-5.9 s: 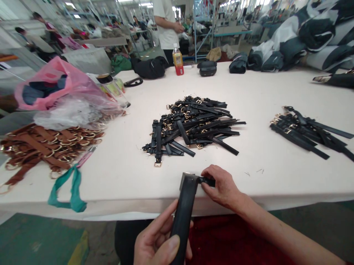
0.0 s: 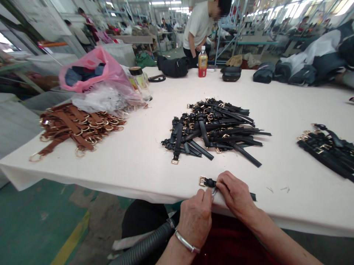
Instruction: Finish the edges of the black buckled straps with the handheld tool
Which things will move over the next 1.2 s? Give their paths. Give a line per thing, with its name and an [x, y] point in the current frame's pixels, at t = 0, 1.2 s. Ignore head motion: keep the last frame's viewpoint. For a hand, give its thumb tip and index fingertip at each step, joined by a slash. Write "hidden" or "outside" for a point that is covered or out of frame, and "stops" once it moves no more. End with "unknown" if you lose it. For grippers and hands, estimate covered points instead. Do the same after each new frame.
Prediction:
pink thread snips with teal ribbon: [213, 192] [114, 153]
left hand: [208, 201]/[211, 193] [185, 174]/[188, 162]
right hand: [219, 183]/[219, 188] [226, 192]/[226, 191]

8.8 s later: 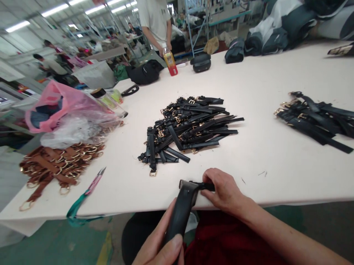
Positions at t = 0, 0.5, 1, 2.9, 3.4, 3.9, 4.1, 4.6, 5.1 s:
black handheld trimming tool with hose: hidden [170, 208] [185, 212] [165, 227] [159, 233] [165, 229] [167, 223] [170, 225] [171, 226]
black strap with gold buckle: [208, 187] [209, 187] [211, 189] [199, 199] [199, 198] [201, 197] [203, 195] [200, 195] [202, 192]
right hand: [205, 191]/[207, 185] [206, 190]/[207, 185] [205, 191]/[206, 185] [194, 196]/[194, 198] [188, 181]/[190, 180] [187, 180]/[190, 180] [189, 179]/[190, 179] [201, 194]/[199, 192] [201, 194]/[199, 192]

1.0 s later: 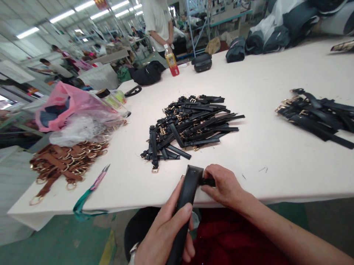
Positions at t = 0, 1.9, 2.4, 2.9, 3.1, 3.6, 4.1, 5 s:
black handheld trimming tool with hose: [185, 205] [167, 220] [161, 225] [167, 221] [168, 215] [171, 217] stops
black strap with gold buckle: [211, 183] [203, 189] [204, 189] [205, 188] [207, 187] [203, 187] stops
left hand: [190, 203]/[183, 183] [165, 222]/[164, 201] [157, 232]/[158, 210] [164, 225]/[165, 203] [172, 209]/[169, 188] [175, 211]/[169, 192] unknown
right hand: [206, 187]/[207, 181] [195, 192]/[195, 193] [189, 177]/[191, 176] [188, 176]/[191, 176] [189, 175]/[191, 175] [202, 189]/[200, 187] stops

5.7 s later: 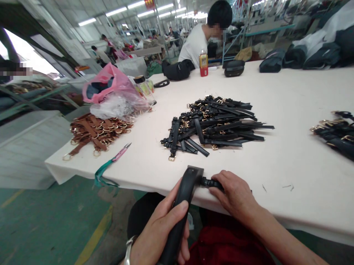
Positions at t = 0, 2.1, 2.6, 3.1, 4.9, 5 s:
black handheld trimming tool with hose: [182, 206] hidden hidden [198, 193] hidden hidden
black strap with gold buckle: [218, 185] [303, 141] stops
black strap with gold buckle: hidden [221, 171] [224, 180] [230, 182] [234, 185] [235, 185]
right hand: [213, 188]/[213, 184] [217, 172]/[214, 168] [219, 181]/[218, 179] [224, 182]/[220, 179] [216, 164]/[218, 167] [216, 164]/[219, 166]

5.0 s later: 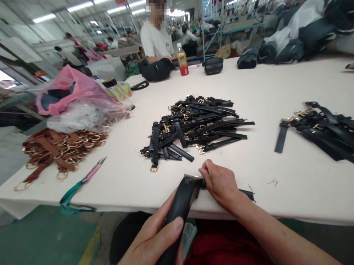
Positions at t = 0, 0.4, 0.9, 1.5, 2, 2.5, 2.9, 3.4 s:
black handheld trimming tool with hose: hidden [179, 211] [181, 215] [184, 211] [186, 208] [178, 212] [181, 210] [177, 216]
right hand: [202, 169]/[205, 172] [202, 168]/[205, 173] [212, 190]/[207, 173] [215, 189]/[213, 179] [216, 191]/[215, 188] stops

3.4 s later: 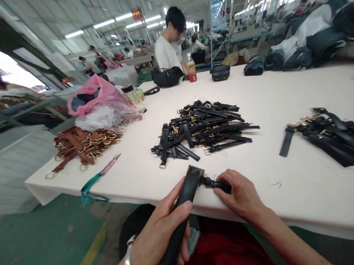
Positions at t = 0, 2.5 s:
black strap with gold buckle: [223, 187] [212, 183]
right hand: [219, 189]/[219, 184] [206, 176]/[210, 178]

